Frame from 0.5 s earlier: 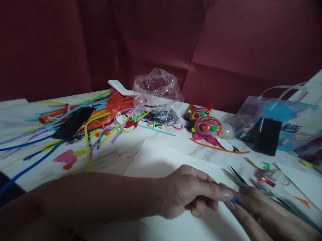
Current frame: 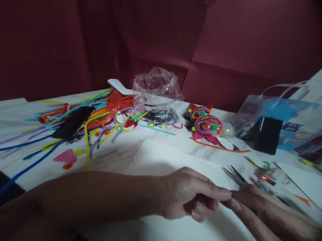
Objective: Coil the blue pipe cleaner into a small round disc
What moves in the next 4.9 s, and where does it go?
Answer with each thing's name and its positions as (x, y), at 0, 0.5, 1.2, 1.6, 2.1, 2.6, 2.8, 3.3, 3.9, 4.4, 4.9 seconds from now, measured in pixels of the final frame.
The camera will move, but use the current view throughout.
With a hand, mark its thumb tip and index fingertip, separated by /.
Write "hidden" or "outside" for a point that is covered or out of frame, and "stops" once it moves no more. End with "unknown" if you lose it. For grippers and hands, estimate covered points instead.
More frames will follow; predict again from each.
coiled blue pipe cleaner: (233, 196) (225, 194) (206, 179) (206, 180) (206, 180) (207, 182) (206, 181) (206, 178) (204, 180) (204, 180) (202, 179)
left hand: (234, 198)/(224, 204) (218, 193)/(215, 208) (201, 179)/(194, 186) (202, 179)/(197, 189) (202, 179)/(197, 193) (202, 180)/(197, 189) (203, 179)/(197, 188) (204, 175)/(197, 187) (201, 175)/(195, 187) (203, 176)/(194, 188) (201, 174)/(192, 185)

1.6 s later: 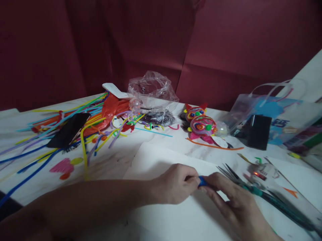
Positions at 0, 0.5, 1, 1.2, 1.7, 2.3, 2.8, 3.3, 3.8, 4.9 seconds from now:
left hand: (198, 181)/(194, 191) (198, 181)/(194, 195) (199, 182)/(193, 191) (199, 181)/(193, 190) (200, 177)/(194, 188) (198, 176)/(192, 188) (199, 177)/(192, 189) (197, 176)/(190, 187) (197, 177)/(190, 189) (197, 173)/(191, 183)
right hand: (205, 189)/(203, 190) (206, 189)/(200, 189) (206, 191)/(199, 185) (204, 190)/(199, 186) (202, 186)/(200, 187) (199, 184)/(196, 184) (200, 186)/(198, 189) (197, 183)/(196, 188) (199, 185)/(196, 188) (202, 174)/(203, 185)

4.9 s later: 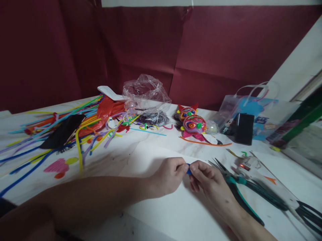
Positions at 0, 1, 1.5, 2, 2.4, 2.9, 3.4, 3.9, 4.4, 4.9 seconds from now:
coiled blue pipe cleaner: (189, 169) (184, 146) (183, 153) (183, 155) (181, 164) (184, 151) (182, 156) (182, 155) (183, 155) (181, 152)
left hand: (187, 165)/(182, 175) (180, 144)/(177, 154) (181, 153)/(173, 160) (180, 156)/(174, 162) (178, 164)/(174, 171) (183, 147)/(178, 152) (183, 151)/(180, 155) (184, 149)/(179, 155) (184, 150)/(179, 156) (181, 148)/(177, 153)
right hand: (190, 164)/(192, 176) (181, 149)/(181, 160) unknown

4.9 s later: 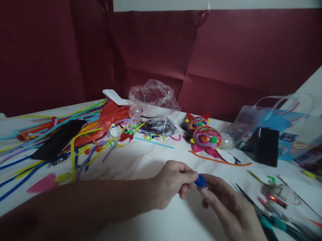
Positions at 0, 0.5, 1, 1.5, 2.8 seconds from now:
coiled blue pipe cleaner: (200, 181) (201, 190) (202, 192) (200, 196) (198, 189)
left hand: (200, 175)/(195, 181) (199, 184)/(194, 187) (213, 187)/(195, 186) (213, 192)/(192, 190) (201, 181)/(197, 184)
right hand: (201, 188)/(195, 181) (197, 195)/(202, 211) (198, 194)/(195, 210) (197, 197)/(198, 210) (197, 188)/(203, 210)

